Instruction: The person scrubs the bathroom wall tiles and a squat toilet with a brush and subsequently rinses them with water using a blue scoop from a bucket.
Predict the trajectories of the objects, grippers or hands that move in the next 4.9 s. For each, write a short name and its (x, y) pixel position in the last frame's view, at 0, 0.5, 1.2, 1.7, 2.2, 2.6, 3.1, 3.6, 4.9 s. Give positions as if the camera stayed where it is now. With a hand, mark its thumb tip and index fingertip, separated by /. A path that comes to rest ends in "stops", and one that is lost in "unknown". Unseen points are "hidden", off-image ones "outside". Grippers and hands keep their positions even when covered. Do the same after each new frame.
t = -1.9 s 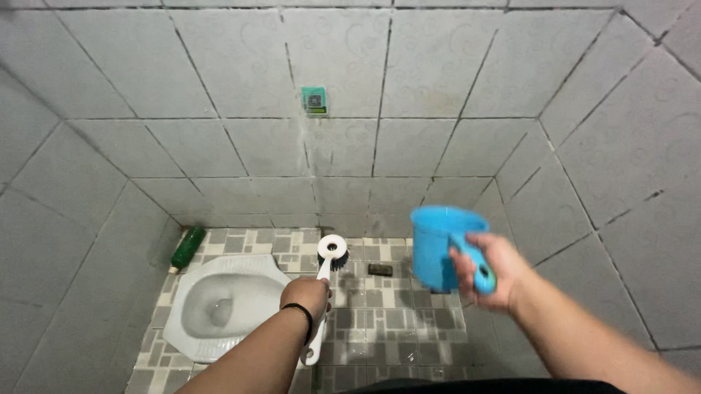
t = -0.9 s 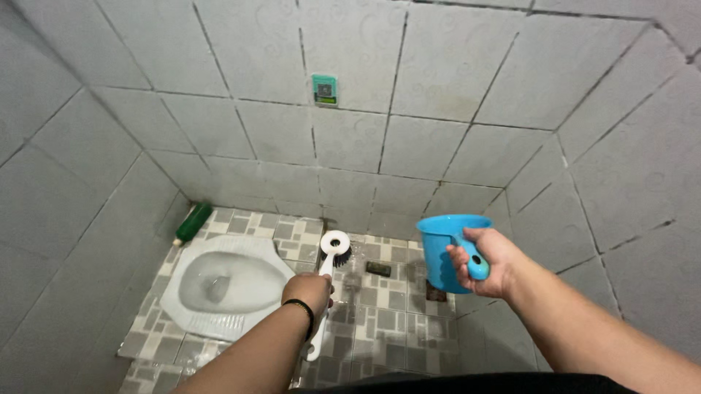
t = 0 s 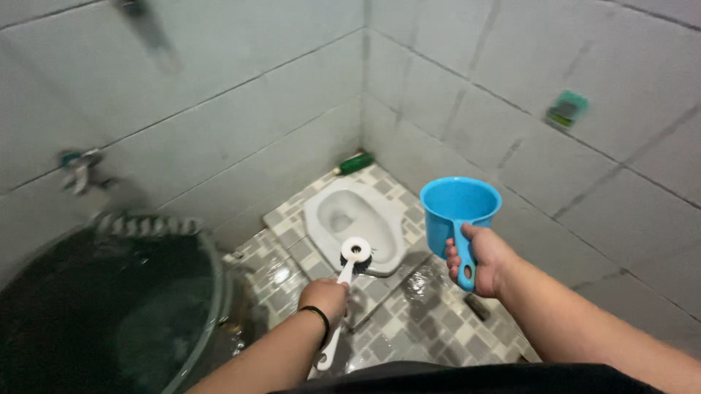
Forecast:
blue plastic water scoop: (460, 219) (297, 268) (95, 363) (72, 334) (111, 299) (105, 321) (84, 309) (276, 282) (513, 86)
white scrub brush with black bristles: (342, 289) outside outside outside outside outside outside outside (365, 222)
left hand: (344, 284)/(346, 293) outside outside outside outside outside outside outside (369, 219)/(374, 229)
right hand: (463, 224)/(452, 242) (312, 270)/(302, 296) (113, 360)/(113, 383) (83, 335)/(95, 344) (115, 322)/(134, 320) (121, 335)/(140, 326) (111, 339)/(120, 333) (282, 320)/(290, 320) (526, 71)/(542, 78)

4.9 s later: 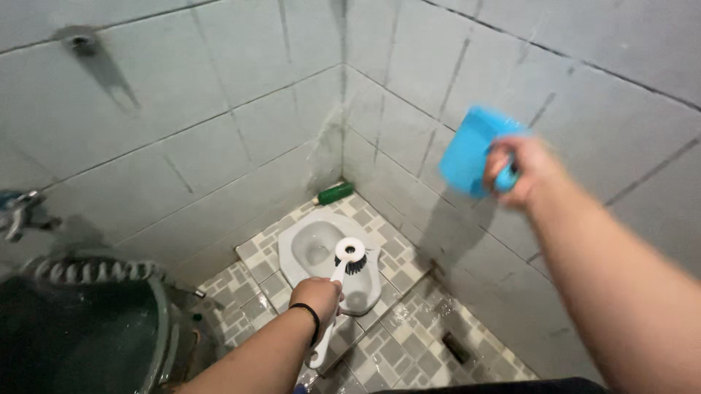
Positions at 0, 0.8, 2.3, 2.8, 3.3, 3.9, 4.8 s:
blue plastic water scoop: (482, 153) (580, 147) (578, 368) outside outside (442, 348) outside
white scrub brush with black bristles: (335, 289) (353, 274) (398, 322) (421, 342) (413, 347) outside outside
left hand: (339, 286)/(344, 295) (353, 270)/(353, 282) (402, 322)/(402, 333) (424, 337)/(423, 350) (417, 344)/(414, 357) (299, 393)/outside outside
right hand: (494, 139)/(510, 149) (587, 144)/(597, 154) outside/(593, 392) outside outside (445, 362)/(429, 370) outside

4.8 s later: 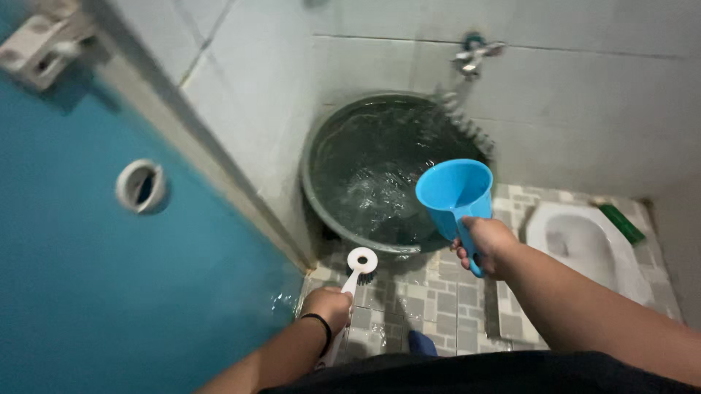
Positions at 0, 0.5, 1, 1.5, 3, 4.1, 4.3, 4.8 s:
blue plastic water scoop: (456, 200) (410, 178) (400, 178) (466, 168) outside outside outside outside
white scrub brush with black bristles: (345, 298) (315, 297) (316, 305) (345, 290) outside outside outside outside
left hand: (349, 297)/(352, 305) (315, 294)/(323, 302) (315, 301)/(328, 311) (346, 290)/(351, 300) outside outside outside outside
right hand: (464, 219)/(458, 233) (418, 190)/(423, 199) (408, 196)/(413, 196) (466, 205)/(472, 207) outside outside outside outside

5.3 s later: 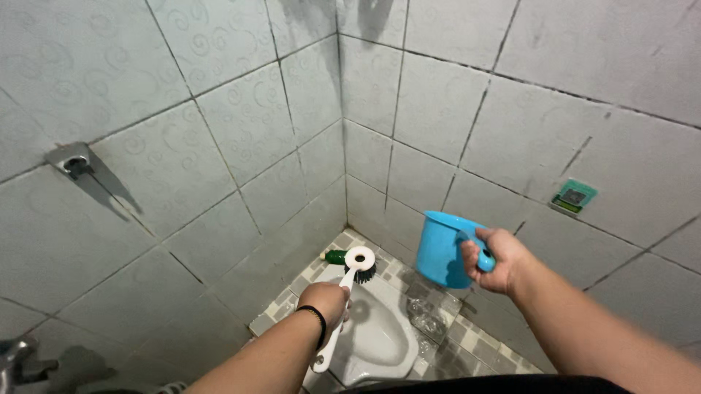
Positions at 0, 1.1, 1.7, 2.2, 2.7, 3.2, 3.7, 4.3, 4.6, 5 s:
blue plastic water scoop: (452, 250) (557, 353) outside outside outside outside outside outside (652, 384) outside
white scrub brush with black bristles: (342, 297) outside outside outside outside outside outside outside outside (531, 383)
left hand: (345, 292)/(351, 300) outside outside outside outside outside outside outside outside (531, 380)/outside
right hand: (476, 230)/(471, 242) (544, 320)/(546, 333) outside outside outside outside outside outside outside outside

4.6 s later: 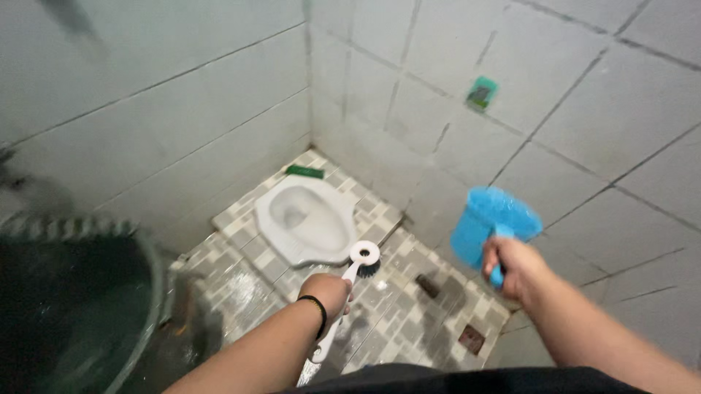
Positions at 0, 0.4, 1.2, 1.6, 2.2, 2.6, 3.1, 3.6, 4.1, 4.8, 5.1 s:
blue plastic water scoop: (493, 229) (566, 145) (679, 188) (538, 295) (673, 244) (535, 331) (512, 91) (387, 230) (132, 342) outside outside
white scrub brush with black bristles: (344, 290) (406, 224) (438, 233) (444, 232) (455, 232) (432, 228) (379, 250) (327, 299) outside outside outside
left hand: (345, 286)/(350, 300) (407, 221)/(410, 233) (445, 232)/(445, 239) (451, 228)/(450, 237) (460, 232)/(459, 241) (438, 224)/(437, 236) (383, 246)/(384, 263) (328, 292)/(333, 307) outside outside outside
right hand: (488, 243)/(494, 248) (550, 179)/(564, 186) (641, 210)/(654, 218) (555, 305)/(560, 313) (673, 251)/(674, 259) (557, 330)/(548, 333) (513, 73)/(510, 82) (392, 220)/(394, 235) (188, 319)/(195, 343) outside outside

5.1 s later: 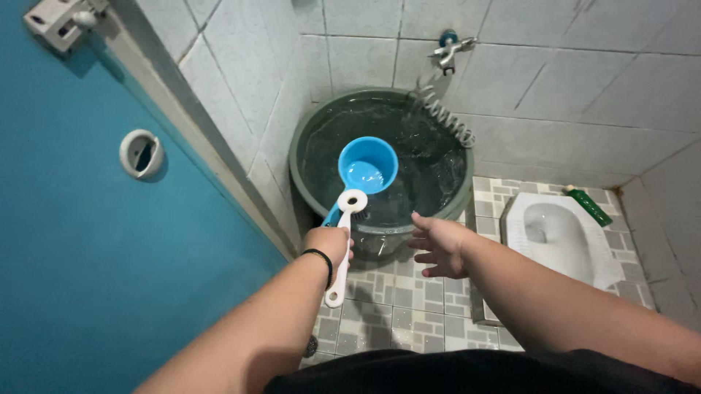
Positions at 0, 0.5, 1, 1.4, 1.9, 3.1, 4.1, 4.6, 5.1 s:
white scrub brush with black bristles: (343, 241) (337, 262) (345, 278) (337, 276) (354, 270) (404, 290) (534, 244) (555, 226) (564, 219)
left hand: (347, 233)/(350, 234) (341, 255)/(345, 258) (346, 269)/(353, 272) (356, 271)/(361, 277) (357, 262)/(363, 268) (408, 285)/(410, 288) (528, 235)/(533, 241) (515, 223)/(515, 225) (472, 222)/(468, 224)
right hand: (413, 214)/(412, 234) (431, 249)/(432, 259) (434, 269)/(439, 275) (452, 282)/(456, 294) (488, 317)/(497, 328) (537, 285)/(537, 294) (549, 245)/(539, 242) (560, 230)/(544, 228) (569, 218)/(555, 221)

